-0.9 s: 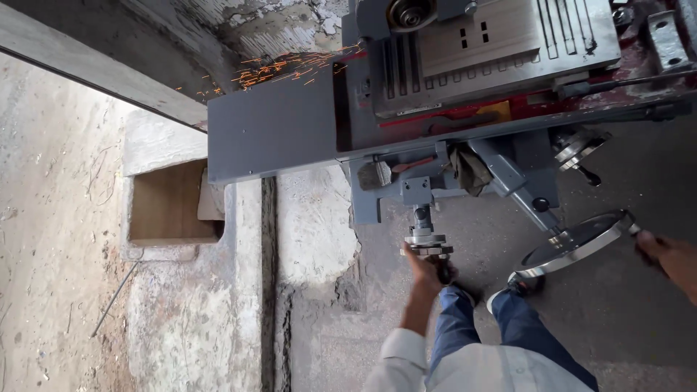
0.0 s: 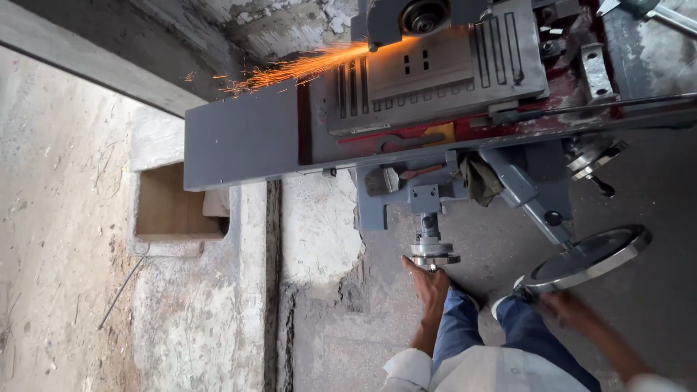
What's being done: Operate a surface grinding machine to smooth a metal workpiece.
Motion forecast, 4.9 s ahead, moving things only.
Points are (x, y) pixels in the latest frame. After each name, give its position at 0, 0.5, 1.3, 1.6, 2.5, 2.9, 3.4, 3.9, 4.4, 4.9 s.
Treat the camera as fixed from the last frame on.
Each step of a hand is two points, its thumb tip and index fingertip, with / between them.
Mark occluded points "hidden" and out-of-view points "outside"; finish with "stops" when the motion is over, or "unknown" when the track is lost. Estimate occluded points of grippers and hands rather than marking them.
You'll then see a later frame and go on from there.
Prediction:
large steel-rimmed handwheel: (586, 258) (592, 259) (576, 262) (575, 263) (575, 261) (574, 250) (570, 254) (572, 258) (582, 262) (581, 259)
left hand: (438, 270)/(400, 256) (420, 267)/(422, 262) (447, 278)/(400, 267) (453, 278)/(403, 268) (458, 253)/(443, 259) (439, 249)/(443, 261) (397, 265)/(400, 263) (434, 275)/(393, 260) (452, 275)/(413, 261) (466, 256)/(449, 257)
right hand: (549, 289)/(554, 296) (541, 298)/(548, 314) (631, 264)/(632, 280) (546, 299)/(554, 325) (588, 296)/(585, 304) (604, 276)/(606, 289) (610, 267)/(614, 276) (618, 258)/(618, 260) (660, 247)/(652, 277) (594, 270)/(595, 264)

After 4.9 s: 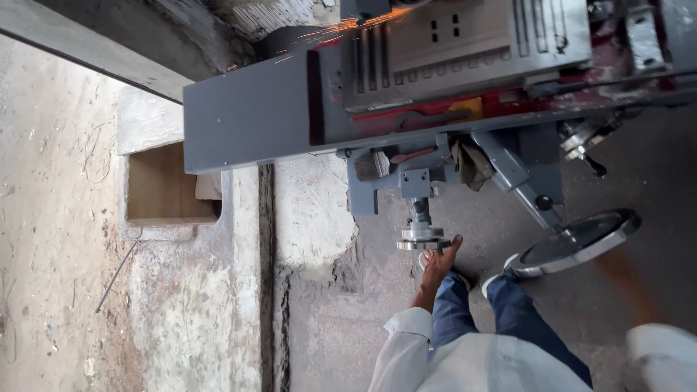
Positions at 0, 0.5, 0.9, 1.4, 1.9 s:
large steel-rimmed handwheel: (576, 243) (580, 243) (597, 250) (585, 252) (595, 242)
small chrome cross-feed handwheel: (423, 242) (426, 244) (436, 246) (430, 248) (437, 241)
left hand: (462, 240)/(445, 242) (457, 247)/(448, 246) (404, 240)/(420, 258) (416, 246)/(425, 256) (419, 245)/(428, 253)
right hand: (588, 253)/(589, 248) (608, 253)/(606, 249) (546, 284)/(546, 307) (588, 260)/(591, 260) (594, 258)/(605, 253)

